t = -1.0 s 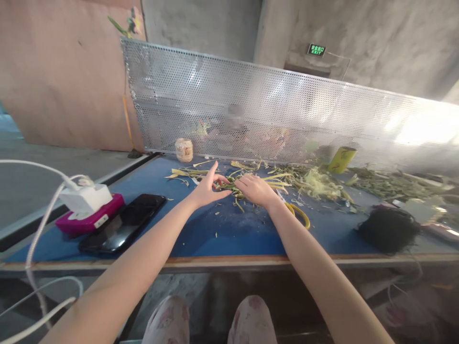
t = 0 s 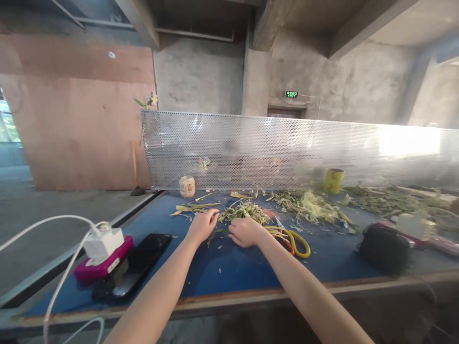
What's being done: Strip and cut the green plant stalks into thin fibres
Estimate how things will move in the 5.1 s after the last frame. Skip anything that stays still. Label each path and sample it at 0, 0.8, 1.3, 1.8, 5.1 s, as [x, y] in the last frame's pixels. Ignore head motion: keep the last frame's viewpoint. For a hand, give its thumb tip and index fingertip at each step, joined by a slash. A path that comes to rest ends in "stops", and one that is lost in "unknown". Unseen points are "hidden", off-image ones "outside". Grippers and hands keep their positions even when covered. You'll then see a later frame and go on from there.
bunch of long green stalks: [240, 232] [257, 225] stops
left hand: [219, 216]/[220, 213] [204, 203]/[209, 195] [206, 206]/[211, 194] [202, 197]/[202, 184] [189, 191]/[186, 179]
right hand: [230, 236]/[233, 233] [236, 222]/[238, 223] [240, 219]/[242, 219] [286, 217]/[285, 220] [299, 242]/[296, 248]

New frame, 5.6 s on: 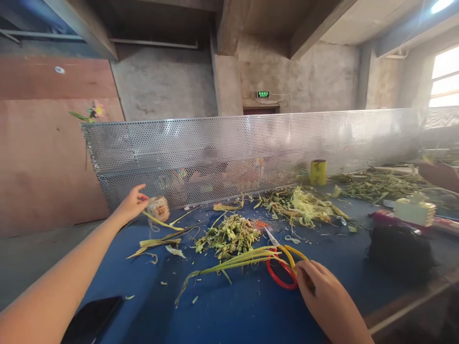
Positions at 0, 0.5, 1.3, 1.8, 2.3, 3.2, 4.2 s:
red and yellow handled scissors: [283, 261] [283, 260] [293, 233] [299, 216] [179, 261] [160, 243] [162, 240]

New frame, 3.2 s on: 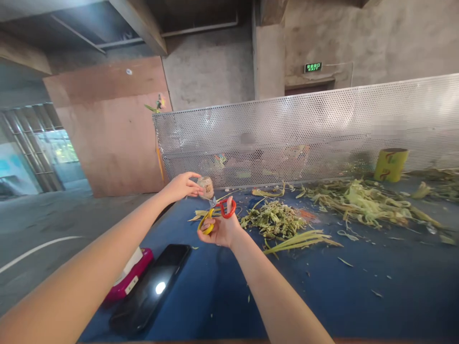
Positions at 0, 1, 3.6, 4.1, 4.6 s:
red and yellow handled scissors: [217, 211] [218, 209] [231, 198] [231, 204] [228, 201]
left hand: [201, 190]/[202, 178] [202, 202]/[194, 189] [214, 203]/[211, 206] [209, 186]/[205, 175] [205, 179]/[206, 171]
right hand: [233, 199]/[215, 216] [235, 196]/[221, 215] [247, 188]/[228, 205] [242, 190]/[226, 209] [235, 188]/[221, 209]

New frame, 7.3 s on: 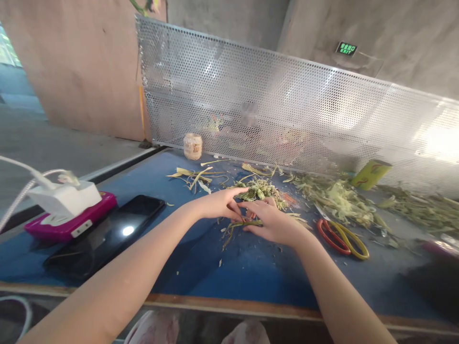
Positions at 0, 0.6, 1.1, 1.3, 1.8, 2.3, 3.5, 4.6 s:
bunch of long green stalks: [252, 222] [256, 211] [256, 210] [256, 210] [260, 210] [257, 209] stops
left hand: [242, 222]/[249, 188] [248, 203]/[244, 165] [258, 201]/[238, 160] [257, 203]/[237, 171] [253, 206]/[268, 179] [246, 181]/[235, 159] [248, 197]/[246, 170] [253, 192]/[243, 170]
right hand: [245, 230]/[238, 211] [249, 210]/[243, 195] [255, 198]/[255, 200] [258, 193]/[257, 193] [263, 192]/[256, 187] [253, 202]/[246, 189] [254, 201]/[245, 191] [260, 189]/[255, 192]

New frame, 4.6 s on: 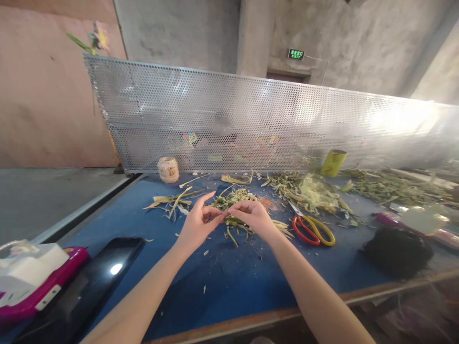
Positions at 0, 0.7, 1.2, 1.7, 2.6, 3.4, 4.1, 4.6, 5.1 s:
left hand: [224, 214]/[215, 193] [224, 221]/[221, 193] [224, 220]/[222, 194] [220, 221]/[222, 198] [221, 219]/[221, 194] [218, 219]/[228, 195] [220, 219]/[217, 191] stops
right hand: [230, 211]/[227, 214] [231, 216]/[225, 216] [230, 219]/[228, 223] [235, 222]/[230, 223] [228, 216]/[229, 220] [227, 217]/[227, 219] [228, 217]/[225, 219] [235, 217]/[226, 216] [236, 215]/[227, 217]

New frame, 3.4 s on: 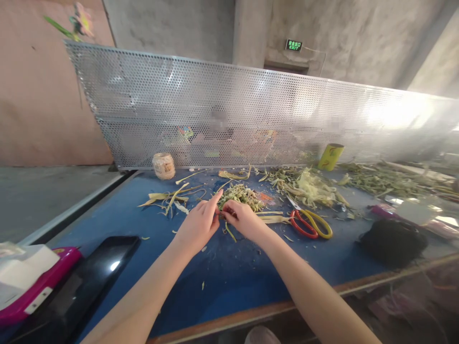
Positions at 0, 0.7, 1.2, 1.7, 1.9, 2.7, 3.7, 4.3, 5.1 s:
left hand: [215, 216]/[225, 191] [218, 215]/[213, 187] [217, 214]/[212, 185] [227, 213]/[214, 185] [232, 219]/[220, 188] [226, 218]/[227, 202] [227, 217]/[220, 215] [227, 219]/[222, 216] [216, 210]/[205, 213]
right hand: [224, 213]/[224, 215] [225, 213]/[222, 215] [233, 213]/[223, 212] [233, 211]/[224, 213] [233, 210]/[226, 212] [235, 203]/[236, 208] [241, 192]/[242, 200] [239, 194]/[239, 204] [229, 205]/[222, 200]

